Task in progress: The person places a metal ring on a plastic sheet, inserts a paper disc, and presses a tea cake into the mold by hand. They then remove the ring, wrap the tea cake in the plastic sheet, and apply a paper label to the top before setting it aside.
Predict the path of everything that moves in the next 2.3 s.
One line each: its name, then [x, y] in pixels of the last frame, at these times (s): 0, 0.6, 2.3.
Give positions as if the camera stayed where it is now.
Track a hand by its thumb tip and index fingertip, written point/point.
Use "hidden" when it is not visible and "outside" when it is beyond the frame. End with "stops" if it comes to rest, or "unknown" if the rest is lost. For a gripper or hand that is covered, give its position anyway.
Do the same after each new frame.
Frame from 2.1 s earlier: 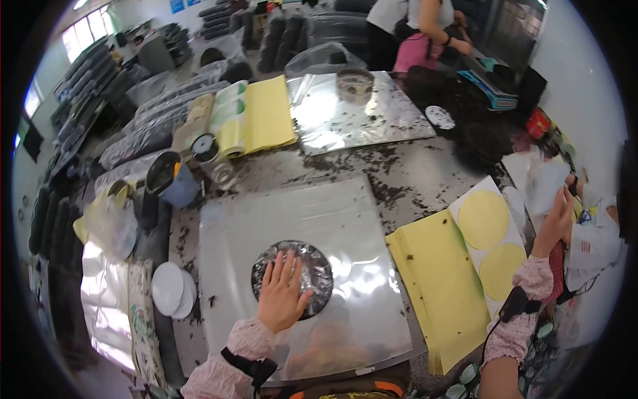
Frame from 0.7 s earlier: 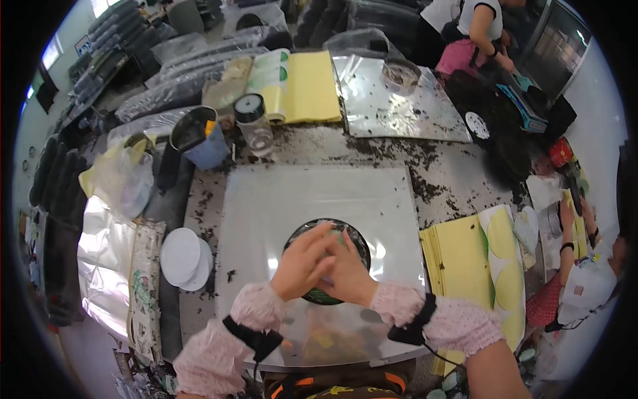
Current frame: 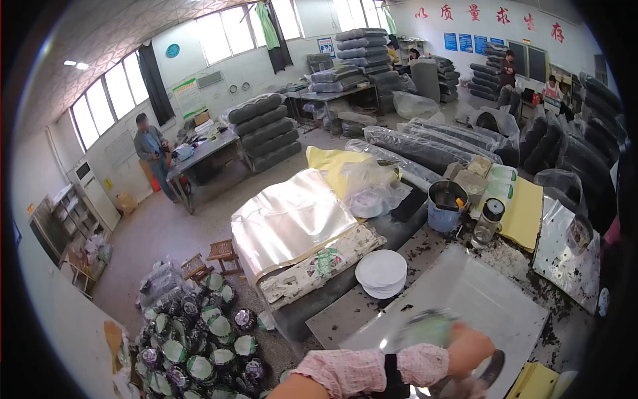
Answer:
metal ring mold: [473, 367] [446, 362] [467, 345]
clear plastic sheet: hidden [451, 315] [462, 338]
left hand: [478, 359]/[478, 355] [373, 356]/[373, 351] [365, 360]/[372, 358]
right hand: [442, 365]/[455, 345] [445, 391]/[470, 370] [435, 388]/[450, 375]

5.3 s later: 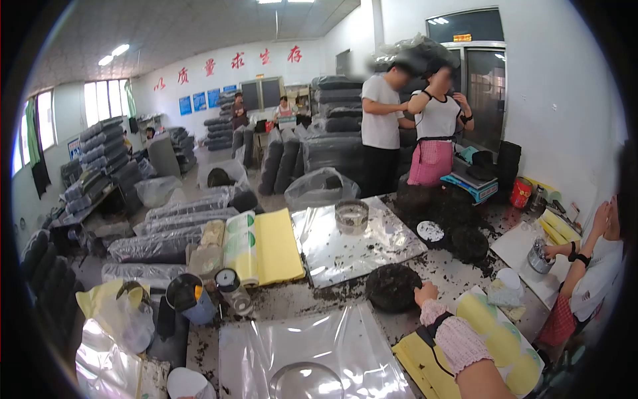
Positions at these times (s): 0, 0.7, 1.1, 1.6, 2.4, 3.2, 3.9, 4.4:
white paper disc: hidden [188, 384] [302, 388] hidden hidden hidden hidden hidden
dark round tea cake: hidden [391, 291] [348, 334] [303, 391] [306, 390] [304, 389] [303, 389] hidden
dark round tea cake: hidden hidden [390, 293] [390, 293] [390, 293] [303, 384] [251, 381] [297, 384]
small dark tea clump: hidden hidden hidden hidden hidden [374, 303] [350, 313] hidden

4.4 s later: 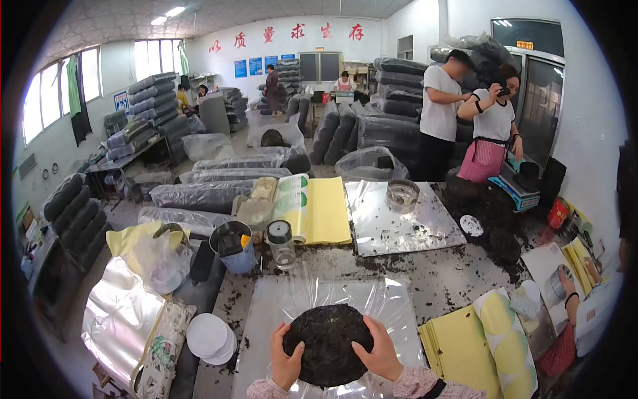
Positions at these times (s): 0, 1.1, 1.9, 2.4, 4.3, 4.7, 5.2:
clear plastic sheet: [327, 334] [327, 334] [327, 334] [327, 334] hidden [339, 339] [339, 341]
left hand: [301, 346]/[290, 328] [337, 369]/[350, 338] [327, 349]/[328, 327] [272, 356]/[274, 352] unknown
right hand: [351, 346]/[367, 317] [316, 360]/[312, 339] [328, 356]/[329, 332] [314, 373]/[307, 346] unknown

